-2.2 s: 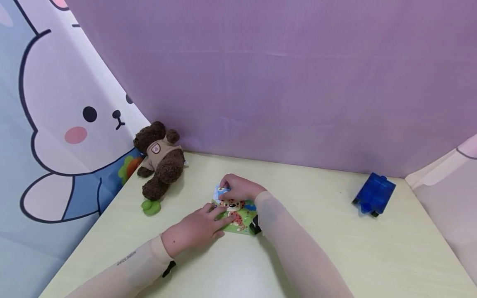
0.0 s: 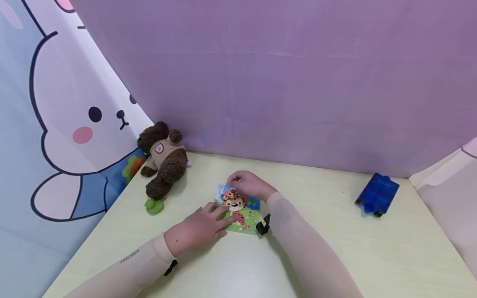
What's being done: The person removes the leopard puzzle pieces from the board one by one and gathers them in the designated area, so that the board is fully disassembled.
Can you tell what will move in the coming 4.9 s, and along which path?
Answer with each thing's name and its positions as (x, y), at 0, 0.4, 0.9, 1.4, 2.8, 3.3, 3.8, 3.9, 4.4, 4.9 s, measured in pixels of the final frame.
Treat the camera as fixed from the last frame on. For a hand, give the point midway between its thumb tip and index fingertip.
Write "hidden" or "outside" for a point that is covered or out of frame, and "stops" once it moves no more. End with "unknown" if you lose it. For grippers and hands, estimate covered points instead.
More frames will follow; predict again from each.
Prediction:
puzzle piece with sky and leopard ear: (227, 191) (241, 189) (268, 188) (281, 194) (279, 200) (279, 199) (279, 200) (279, 200) (279, 200) hidden
right hand: (226, 184) (238, 181) (266, 182) (278, 186) (275, 192) (274, 191) (273, 187) (271, 185) (251, 182) (238, 186)

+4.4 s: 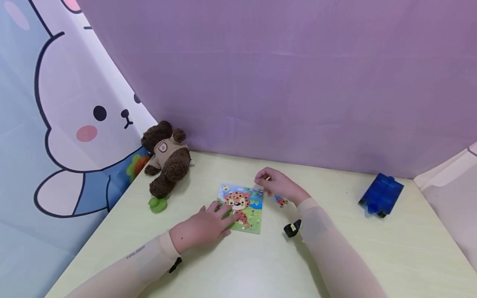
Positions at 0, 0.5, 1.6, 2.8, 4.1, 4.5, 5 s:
right hand: (254, 181) (241, 185) (236, 195) stops

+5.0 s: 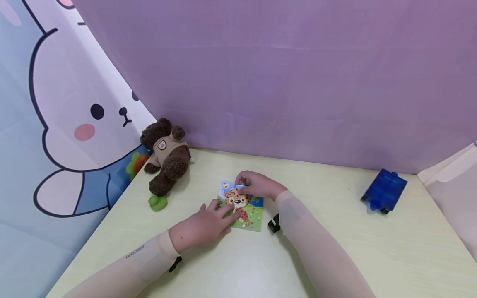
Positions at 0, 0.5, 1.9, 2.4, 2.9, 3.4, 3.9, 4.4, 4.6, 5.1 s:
puzzle piece with orange spotted leopard forehead: (239, 191) (238, 191) (245, 184) (264, 182) (288, 185) (302, 193) stops
right hand: (235, 189) (235, 188) (245, 178) (263, 175) (287, 179) (299, 188) stops

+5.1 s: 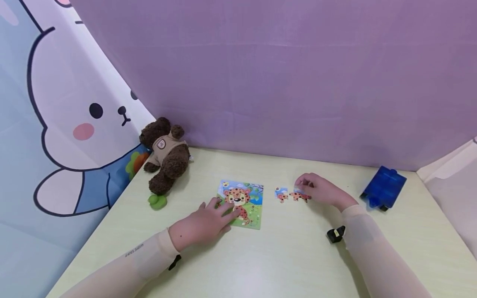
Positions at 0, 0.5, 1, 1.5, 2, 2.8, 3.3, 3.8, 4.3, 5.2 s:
left hand: (233, 219) (233, 219) (234, 219) (234, 220) (233, 220) (233, 220) (233, 220) (234, 220) (234, 220) (244, 217)
right hand: (296, 188) (289, 183) (271, 177) (251, 188) (250, 192) stops

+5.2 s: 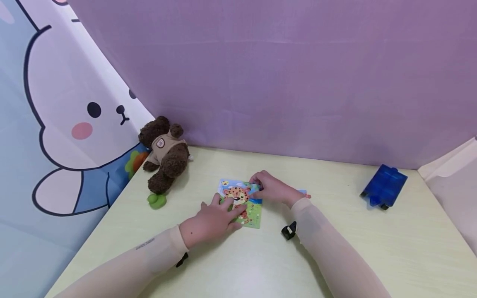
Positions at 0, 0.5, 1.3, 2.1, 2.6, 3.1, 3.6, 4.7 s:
blue and green puzzle piece: (254, 190) (255, 189) (263, 180) (312, 182) (324, 197) (323, 200) stops
right hand: (249, 191) (250, 186) (260, 177) (310, 177) (322, 188) (320, 194) (318, 193) (303, 182)

